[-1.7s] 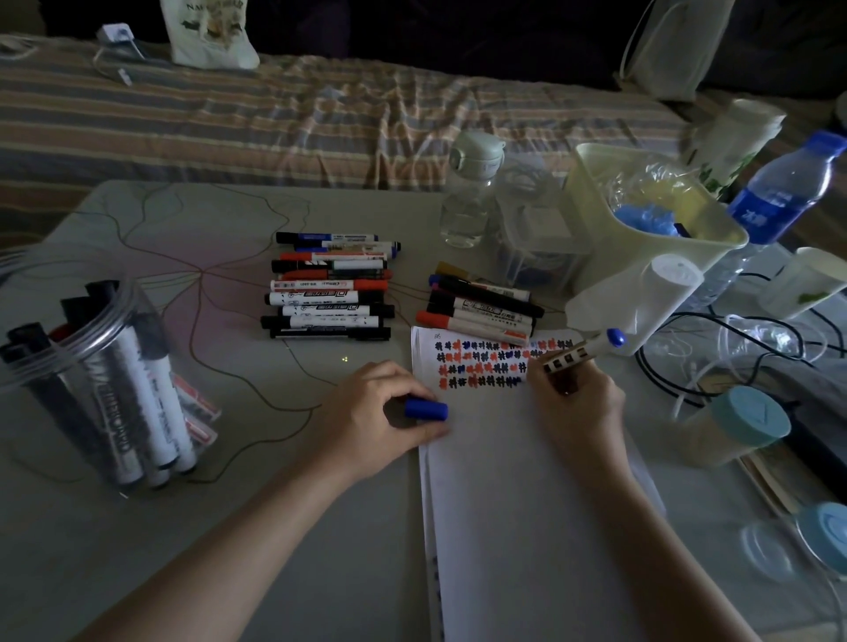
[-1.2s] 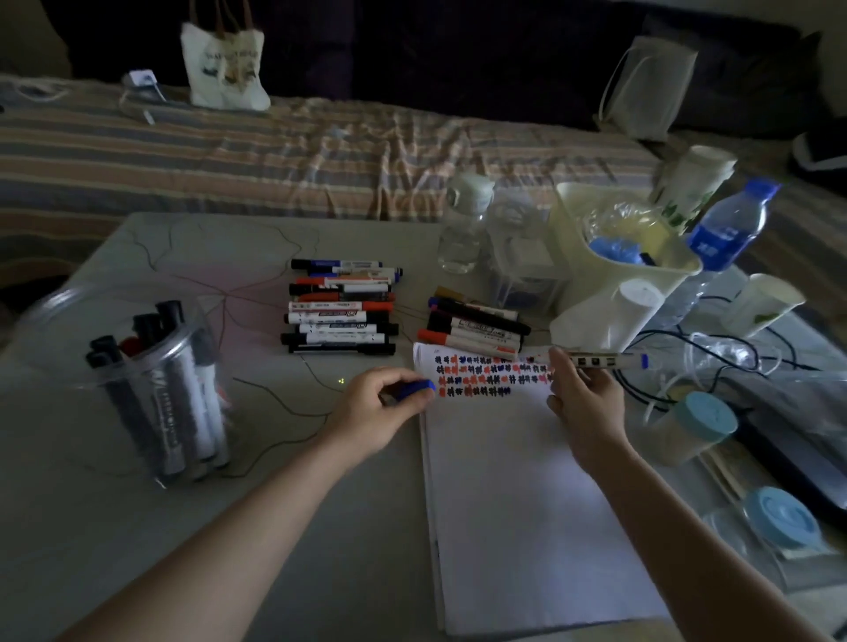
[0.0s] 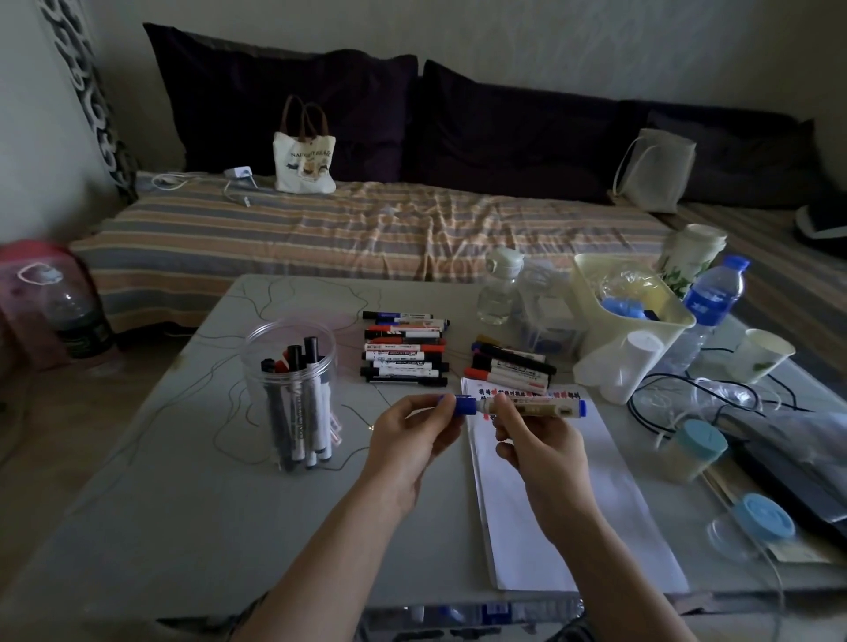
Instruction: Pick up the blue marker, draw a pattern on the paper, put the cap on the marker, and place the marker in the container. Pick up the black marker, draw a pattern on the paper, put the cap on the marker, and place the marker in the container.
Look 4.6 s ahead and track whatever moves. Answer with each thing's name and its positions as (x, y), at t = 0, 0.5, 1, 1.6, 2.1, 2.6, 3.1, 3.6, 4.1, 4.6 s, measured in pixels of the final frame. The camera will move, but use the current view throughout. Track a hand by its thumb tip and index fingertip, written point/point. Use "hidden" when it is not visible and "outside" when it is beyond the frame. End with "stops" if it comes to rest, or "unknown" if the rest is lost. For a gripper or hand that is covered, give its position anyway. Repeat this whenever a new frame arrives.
blue marker: (535, 406) (523, 400) (510, 402) (474, 390) (354, 333) (292, 372) (307, 413) stops
blue marker cap: (464, 405) (466, 396) (454, 397) (431, 374) (312, 292) (273, 326) (317, 369) stops
slim black marker: (408, 381) (408, 381) (408, 381) (408, 381) (408, 381) (408, 381) (408, 381) (408, 381) (476, 388) (540, 432)
slim black marker cap: (434, 381) (434, 381) (434, 381) (434, 381) (434, 381) (434, 381) (434, 381) (442, 390) (452, 400) (494, 423)
left hand: (452, 400)/(449, 397) (450, 386)/(449, 388) (449, 389)/(441, 390) (420, 370)/(416, 355) (313, 294)/(303, 270) (273, 328)/(269, 313) (406, 427)/(412, 399) (408, 427)/(406, 410) (413, 413)/(418, 409) (490, 408)/(499, 425)
right hand: (498, 394)/(490, 407) (494, 384)/(484, 391) (476, 391)/(471, 401) (500, 382)/(475, 401) (384, 370)/(384, 364) (432, 410)/(421, 404) (464, 414)/(454, 402) (405, 383)/(407, 362) (475, 379)/(477, 389) (517, 416)/(504, 424)

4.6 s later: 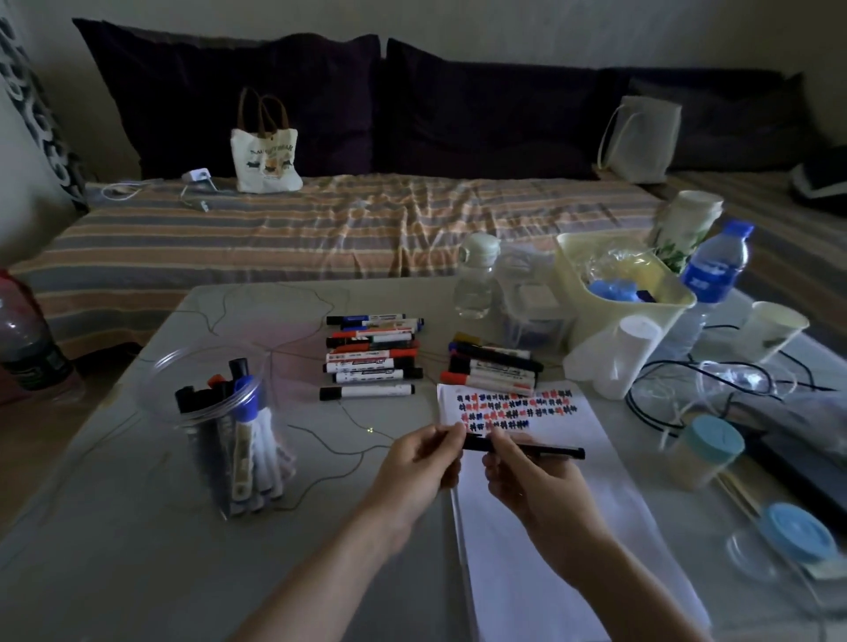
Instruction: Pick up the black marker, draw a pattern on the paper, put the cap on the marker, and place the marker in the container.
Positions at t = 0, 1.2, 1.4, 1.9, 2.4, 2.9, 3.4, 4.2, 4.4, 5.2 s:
slim black marker: (524, 447) (588, 402) (583, 398) (582, 403) (585, 403) (585, 402) (602, 357) (492, 436) (482, 441) (439, 384)
slim black marker cap: (470, 441) (467, 429) (469, 427) (467, 429) (467, 430) (466, 430) (455, 404) (394, 440) (408, 446) (378, 398)
left hand: (462, 425)/(474, 445) (473, 438)/(466, 422) (478, 434)/(468, 422) (472, 439)/(466, 423) (472, 439)/(466, 423) (470, 438)/(466, 424) (444, 402)/(454, 398) (375, 441)/(378, 429) (395, 442)/(398, 433) (359, 404)/(344, 390)
right hand: (494, 433)/(480, 443) (543, 401)/(549, 417) (540, 403)/(545, 410) (541, 408)/(548, 418) (541, 405)/(546, 417) (545, 412)/(550, 421) (543, 354)/(547, 361) (440, 422)/(432, 446) (417, 431)/(422, 448) (469, 397)/(464, 416)

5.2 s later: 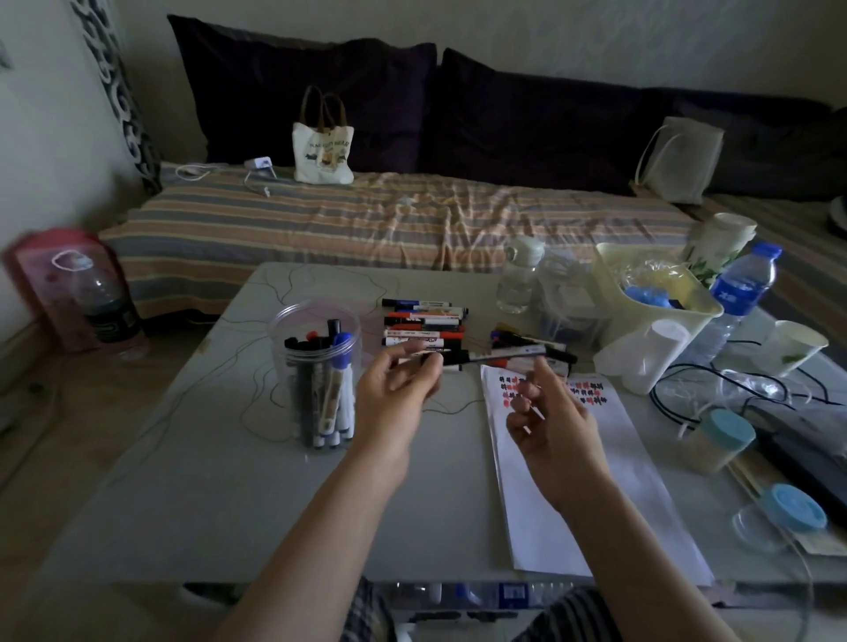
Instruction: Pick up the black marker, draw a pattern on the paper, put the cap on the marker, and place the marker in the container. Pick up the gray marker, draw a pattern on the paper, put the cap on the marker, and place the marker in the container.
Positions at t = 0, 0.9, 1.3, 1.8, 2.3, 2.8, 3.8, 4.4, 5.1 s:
slim black marker: (500, 353) (291, 303) (308, 343) (326, 386) stops
slim black marker cap: (453, 357) (242, 260) hidden hidden hidden hidden hidden hidden hidden
gray-white marker with black end: (420, 364) (420, 364) (420, 364) (420, 364) (434, 363) (506, 392) (628, 393) (624, 391) (615, 391)
black marker cap: (388, 362) (388, 362) (388, 362) (388, 362) (410, 351) (489, 375) (483, 394) stops
left hand: (438, 361)/(427, 348) (240, 245)/(232, 237) (387, 313)/(378, 298) (434, 415)/(431, 401) (420, 388)/(421, 388) (478, 365)/(494, 366) (501, 398)/(497, 394) stops
right hand: (528, 362)/(523, 377) (400, 334)/(397, 331) (478, 375)/(474, 368) (464, 376)/(459, 358) (441, 367)/(443, 368) (505, 392)/(494, 390) (594, 392)/(597, 372) (588, 392)/(591, 412) (583, 397)/(590, 413)

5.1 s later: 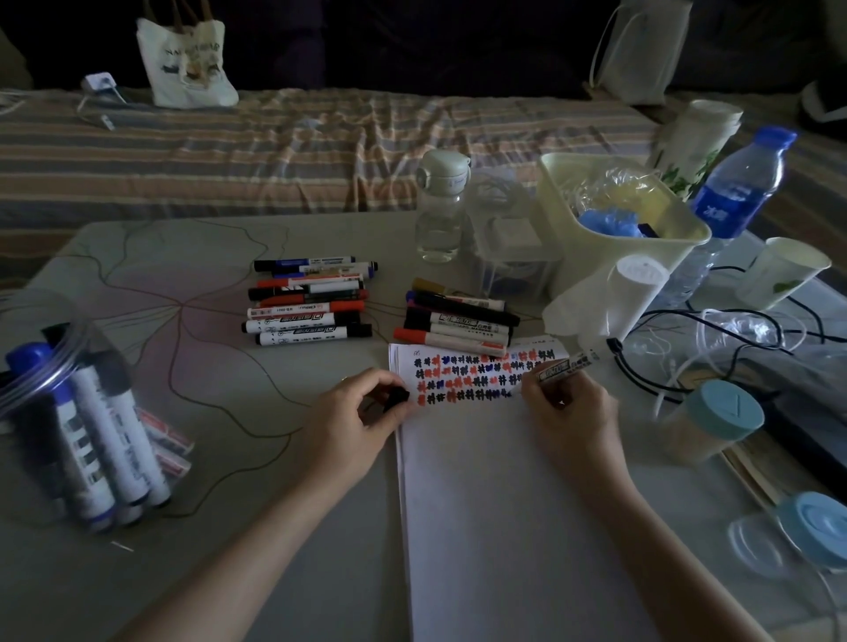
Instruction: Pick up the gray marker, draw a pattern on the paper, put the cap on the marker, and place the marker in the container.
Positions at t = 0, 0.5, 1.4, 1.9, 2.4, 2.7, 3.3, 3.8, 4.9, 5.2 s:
gray-white marker with black end: (572, 364) (573, 366) (525, 330) (412, 422) (414, 421) (409, 414) (459, 331) (438, 318) (451, 321) (451, 321)
black marker cap: (393, 396) (395, 395) (333, 380) (291, 418) (305, 416) (308, 401) (411, 321) (401, 315) stops
gray-white marker with printed label: (306, 335) (306, 335) (306, 335) (306, 335) (306, 335) (306, 335) (306, 335) (306, 335) (300, 358) (304, 326)
left hand: (414, 403)/(407, 387) (413, 402)/(408, 387) (317, 375)/(320, 370) (269, 410)/(276, 405) (296, 408)/(299, 404) (295, 392)/(300, 390) (345, 403)/(341, 378) (307, 417)/(319, 401) (287, 420)/(297, 403) (291, 403)/(297, 393)
right hand: (529, 378)/(539, 397) (532, 375)/(542, 402) (451, 314)/(431, 358) (372, 383)/(346, 425) (340, 402)/(333, 448) (320, 390)/(331, 422) (478, 332)/(479, 325) (420, 321)/(423, 298) (306, 359)/(303, 330) (309, 335)/(309, 321)

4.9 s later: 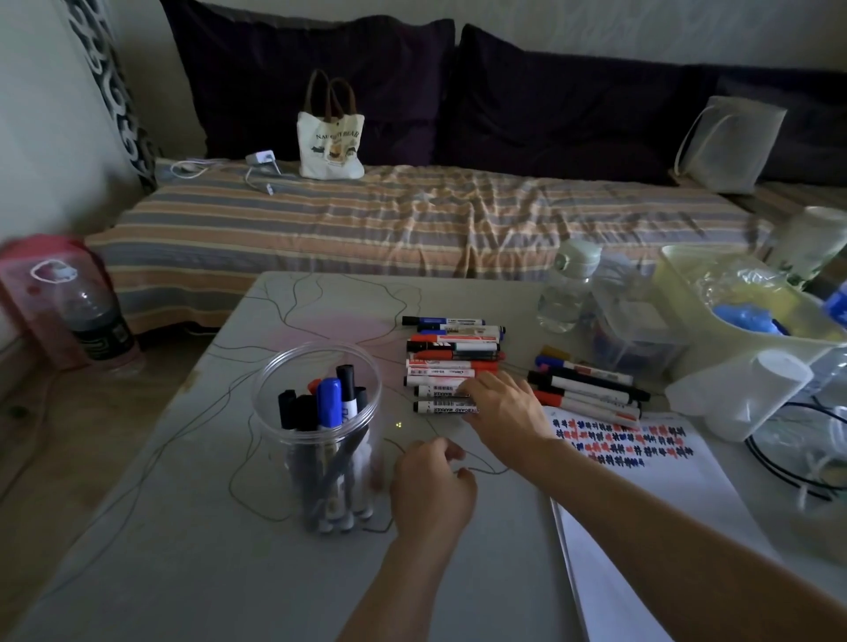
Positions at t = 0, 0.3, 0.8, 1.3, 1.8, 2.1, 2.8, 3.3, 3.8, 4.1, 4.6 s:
gray-white marker with printed label: (453, 406) (469, 381) (570, 455) (596, 496) (613, 482) (631, 482) (637, 521) (693, 518) (746, 440) (721, 420) (730, 439)
black marker cap: hidden hidden (511, 439) (565, 463) (574, 456) (594, 454) (594, 503) (529, 492) (534, 474) stops
left hand: (455, 461)/(460, 446) (461, 447)/(462, 438) (514, 440)/(516, 437) (558, 445)/(572, 443) (561, 432)/(582, 446) (586, 428)/(605, 437) (599, 504)/(614, 498) (551, 500)/(553, 491) (560, 483)/(552, 466) stops
right hand: (459, 408)/(455, 382) (475, 389)/(471, 377) (596, 449)/(575, 461) (594, 492)/(583, 530) (620, 477)/(611, 493) (637, 482)/(641, 527) (645, 513)/(610, 496) (678, 520)/(656, 479) (695, 444)/(678, 440) (677, 425)/(672, 449) (667, 444)/(677, 463)

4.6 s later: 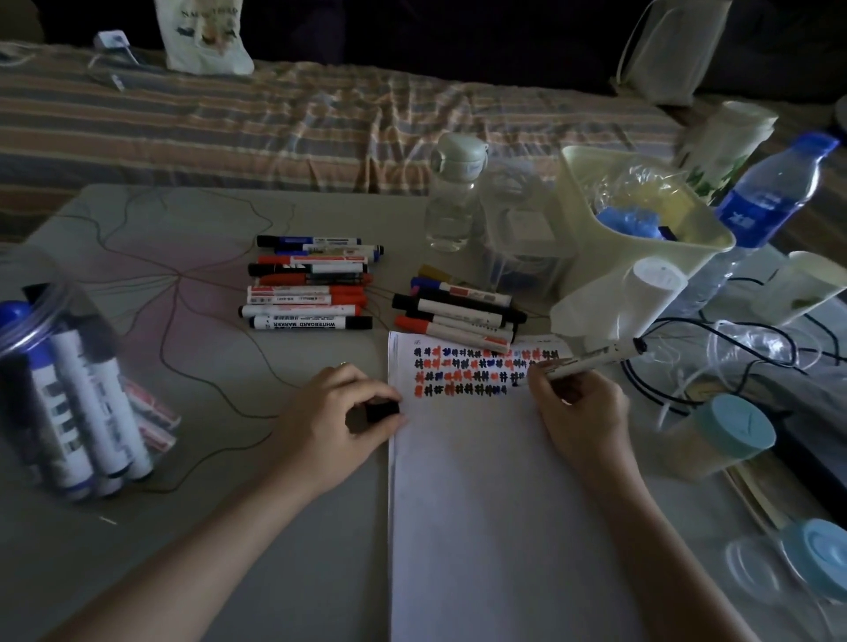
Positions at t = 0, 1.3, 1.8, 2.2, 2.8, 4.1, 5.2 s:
gray-white marker with printed label: (593, 359) (588, 362) (618, 358) (550, 341) (413, 435) (28, 422) hidden
black marker cap: (383, 410) (382, 410) (379, 401) (280, 419) (250, 445) outside hidden
left hand: (406, 416)/(401, 399) (408, 417)/(404, 399) (402, 399)/(408, 394) (293, 402)/(322, 393) (269, 451)/(279, 428) outside (292, 406)/(292, 375)
right hand: (533, 368)/(538, 389) (530, 369)/(534, 385) (554, 350)/(551, 369) (438, 312)/(418, 358) (326, 400)/(297, 483) (196, 409)/(195, 415) (344, 359)/(336, 315)

